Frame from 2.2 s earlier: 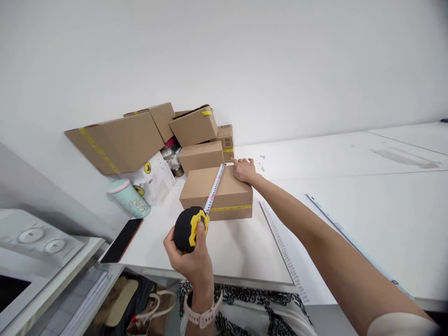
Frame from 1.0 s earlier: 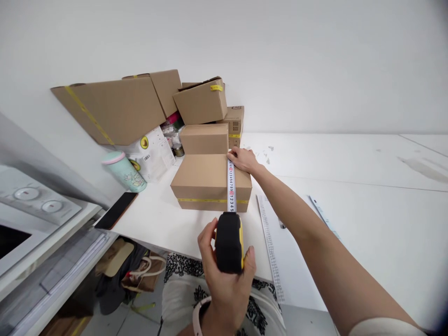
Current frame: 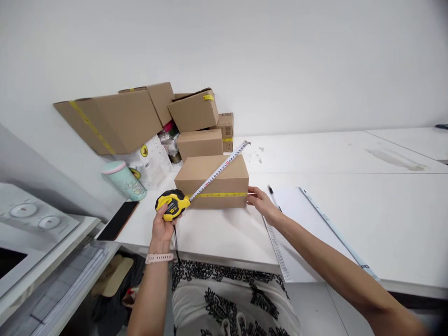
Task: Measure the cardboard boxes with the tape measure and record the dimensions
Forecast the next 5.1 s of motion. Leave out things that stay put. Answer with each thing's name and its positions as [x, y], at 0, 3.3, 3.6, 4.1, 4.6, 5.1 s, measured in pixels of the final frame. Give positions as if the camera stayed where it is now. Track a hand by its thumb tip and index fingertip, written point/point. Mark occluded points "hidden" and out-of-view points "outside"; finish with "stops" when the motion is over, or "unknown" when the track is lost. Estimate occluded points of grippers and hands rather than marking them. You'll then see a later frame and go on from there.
yellow and black tape measure: hidden hidden [219, 238] [143, 223] [170, 193] [190, 171]
cardboard box with yellow tape stripe: [212, 182] [211, 196] [211, 196] [207, 193] [207, 180] [213, 168]
right hand: [248, 198]/[242, 189] [263, 162]/[259, 159] [255, 216]/[244, 203] [249, 229]/[254, 181] [245, 179]/[240, 167] [232, 155]/[237, 166]

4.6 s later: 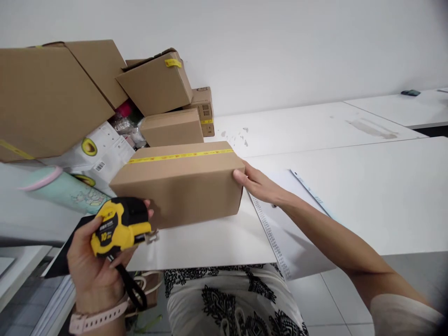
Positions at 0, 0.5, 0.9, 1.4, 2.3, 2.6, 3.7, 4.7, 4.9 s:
yellow and black tape measure: [134, 206] [160, 169] [175, 148] [184, 150] stops
cardboard box with yellow tape stripe: [182, 184] [190, 163] [188, 158] stops
black and clear pen: [270, 191] [270, 191] [270, 191] [266, 182] [279, 169] [275, 166] [275, 166] [275, 167] [275, 170]
right hand: [233, 175]/[224, 157] [213, 142]/[221, 155] [258, 163]/[259, 167] [264, 180]/[258, 177] [256, 172]/[259, 178] [255, 175]/[258, 179] [256, 174]/[260, 177] stops

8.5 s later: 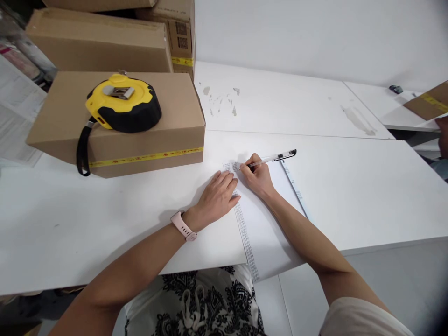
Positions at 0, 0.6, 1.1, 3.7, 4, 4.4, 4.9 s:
yellow and black tape measure: [122, 104] [122, 104] [122, 104] [122, 104] [122, 104] [126, 101] outside
black and clear pen: [270, 160] [268, 159] [269, 159] [220, 191] stops
right hand: [241, 166]/[248, 169] [240, 166]/[248, 169] [242, 166]/[247, 169] [249, 162]/[243, 152] [249, 161]/[243, 152] [248, 160]/[242, 151] [229, 153]/[223, 139]

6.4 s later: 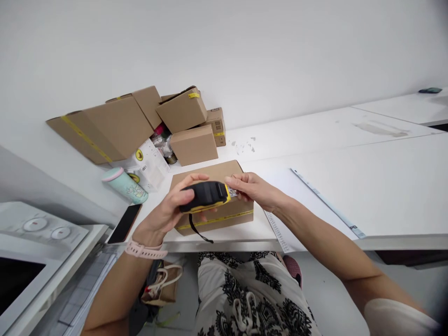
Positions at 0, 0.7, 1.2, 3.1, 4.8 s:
yellow and black tape measure: [204, 196] [149, 193] [146, 193] [242, 283] [143, 273]
left hand: [195, 193]/[209, 179] [138, 181]/[151, 184] [133, 179]/[150, 183] [232, 275]/[234, 235] [142, 271]/[146, 238]
right hand: [222, 177]/[239, 190] [238, 168]/[249, 178] [234, 169]/[226, 172] [223, 148]/[219, 155] [247, 167]/[247, 173]

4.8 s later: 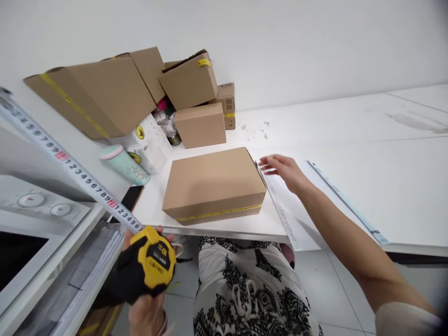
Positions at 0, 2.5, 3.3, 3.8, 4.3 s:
yellow and black tape measure: [146, 264] [251, 265] [218, 233] [161, 205] [151, 172]
cardboard box with yellow tape stripe: [214, 186] [214, 186] [214, 186] [208, 171] [207, 177]
right hand: [264, 156]/[261, 162] [230, 141]/[234, 139] [265, 182]/[253, 165] [252, 196]/[252, 178] [244, 160]/[245, 152]

